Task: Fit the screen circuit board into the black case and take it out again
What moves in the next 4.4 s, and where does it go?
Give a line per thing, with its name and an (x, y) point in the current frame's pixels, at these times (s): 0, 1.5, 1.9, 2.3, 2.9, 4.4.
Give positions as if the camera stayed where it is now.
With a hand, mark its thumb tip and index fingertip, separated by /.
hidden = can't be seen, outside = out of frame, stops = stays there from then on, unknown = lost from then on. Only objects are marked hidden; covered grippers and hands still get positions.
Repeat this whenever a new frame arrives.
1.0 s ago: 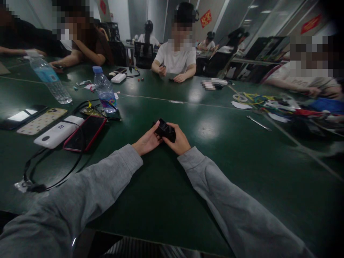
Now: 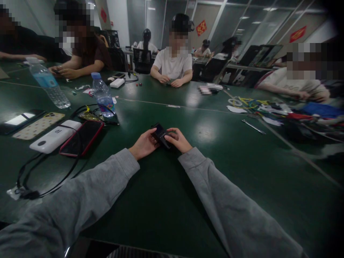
black plastic case: (162, 137) (166, 134) (166, 134) (166, 135) (160, 135) (181, 127)
left hand: (157, 129)/(159, 131) (167, 140)/(163, 128) (167, 141)/(164, 130) (162, 132)/(164, 130) (152, 126)/(159, 131) (151, 125)/(162, 129)
right hand: (165, 137)/(168, 131) (169, 134)/(172, 131) (170, 134)/(176, 133) (169, 134)/(175, 133) (165, 135)/(167, 133) (179, 129)/(185, 123)

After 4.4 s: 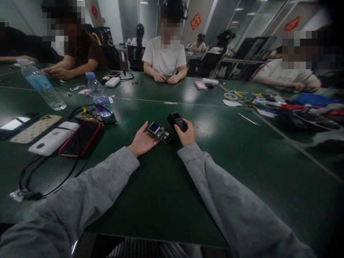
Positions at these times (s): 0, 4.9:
black plastic case: (177, 123) (168, 130)
left hand: (148, 122)/(159, 126) (142, 125)/(153, 128)
right hand: (176, 125)/(181, 119) (170, 122)/(174, 114)

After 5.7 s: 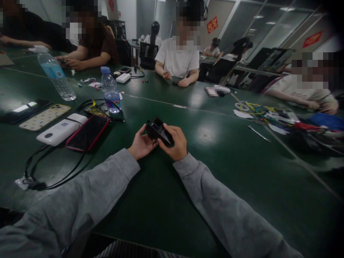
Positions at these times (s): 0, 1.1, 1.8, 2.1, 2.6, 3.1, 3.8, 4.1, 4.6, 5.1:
circuit board with screen: (152, 133) hidden hidden (163, 130) (162, 131) (163, 132) (164, 132) (164, 131) (162, 131) (161, 131)
left hand: (147, 126)/(156, 129) (155, 128)/(159, 131) (159, 130)/(162, 132) (168, 141)/(164, 132) (166, 141)/(163, 133) (167, 142)/(163, 134) (165, 142)/(164, 134) (164, 140)/(164, 133) stops
right hand: (161, 140)/(164, 125) (165, 138)/(167, 131) (165, 141)/(169, 132) (169, 137)/(172, 131) (169, 138)/(172, 131) (169, 139)/(174, 135) (167, 140)/(172, 136) (166, 140)/(173, 137) (165, 141)/(172, 138) (163, 141)/(171, 139)

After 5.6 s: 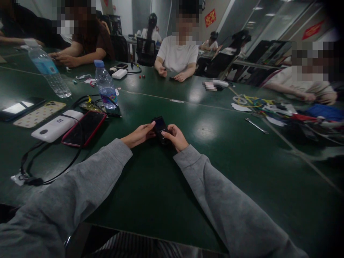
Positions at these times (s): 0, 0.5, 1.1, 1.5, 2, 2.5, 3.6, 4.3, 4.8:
black plastic case: (162, 131) (159, 133) (160, 131) (160, 132) (163, 133) (164, 132) (183, 120) (167, 130) (167, 130)
circuit board with screen: (160, 125) (154, 130) (155, 135) (152, 133) (157, 131) (155, 134) (162, 134) (157, 134) (156, 133)
left hand: (155, 121)/(159, 126) (150, 120)/(156, 128) (152, 122)/(157, 127) (151, 123)/(157, 126) (152, 122)/(156, 126) (151, 123)/(157, 126) (153, 127)/(158, 125) (151, 128)/(158, 126) (150, 125)/(157, 125)
right hand: (162, 132)/(168, 130) (162, 134)/(163, 128) (166, 129)/(166, 128) (158, 139)/(162, 124) (162, 141)/(167, 123) (163, 140)/(167, 124) (183, 123)/(189, 119) (166, 138)/(172, 121) (165, 138)/(170, 122)

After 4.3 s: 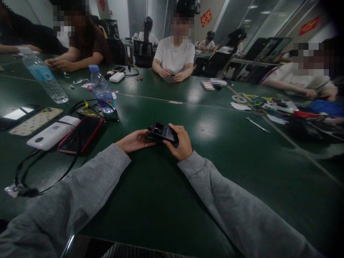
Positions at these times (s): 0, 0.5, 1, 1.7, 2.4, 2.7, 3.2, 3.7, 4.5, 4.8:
black plastic case: (164, 133) (164, 133) (163, 134) (160, 136) (161, 136) (160, 134) (161, 134) (165, 131) (147, 142) (149, 142)
circuit board with screen: (155, 138) (154, 137) (154, 138) (154, 133) (154, 133) (153, 132) (153, 133) (156, 129) hidden hidden
left hand: (149, 132)/(155, 130) (148, 128)/(155, 129) (149, 131)/(154, 130) (149, 126)/(155, 129) (152, 132)/(156, 127) (151, 131)/(155, 125) (151, 132)/(155, 124) (151, 126)/(159, 129) (132, 133)/(150, 132) (137, 133)/(151, 131)
right hand: (163, 142)/(169, 124) (163, 142)/(168, 125) (163, 143)/(167, 126) (161, 144)/(162, 129) (159, 146)/(162, 129) (170, 132)/(168, 126) (171, 132)/(169, 127) (173, 129)/(172, 126) (161, 141)/(159, 141) (158, 140)/(159, 139)

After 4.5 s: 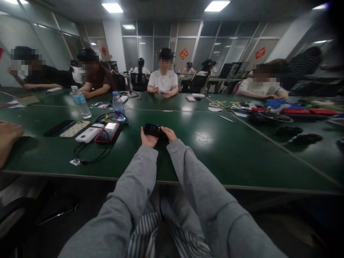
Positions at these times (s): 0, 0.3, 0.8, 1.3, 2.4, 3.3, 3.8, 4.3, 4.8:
black plastic case: (153, 130) (154, 131) (156, 131) (156, 131) (156, 131) (172, 123) (170, 128) (170, 128) (162, 125)
right hand: (161, 126)/(160, 130) (160, 127)/(160, 129) (156, 135)/(159, 125) (156, 136)/(159, 128) (156, 137)/(159, 128) (170, 127)/(176, 120) (170, 131)/(174, 125) (169, 131)/(174, 126) (161, 127)/(166, 122)

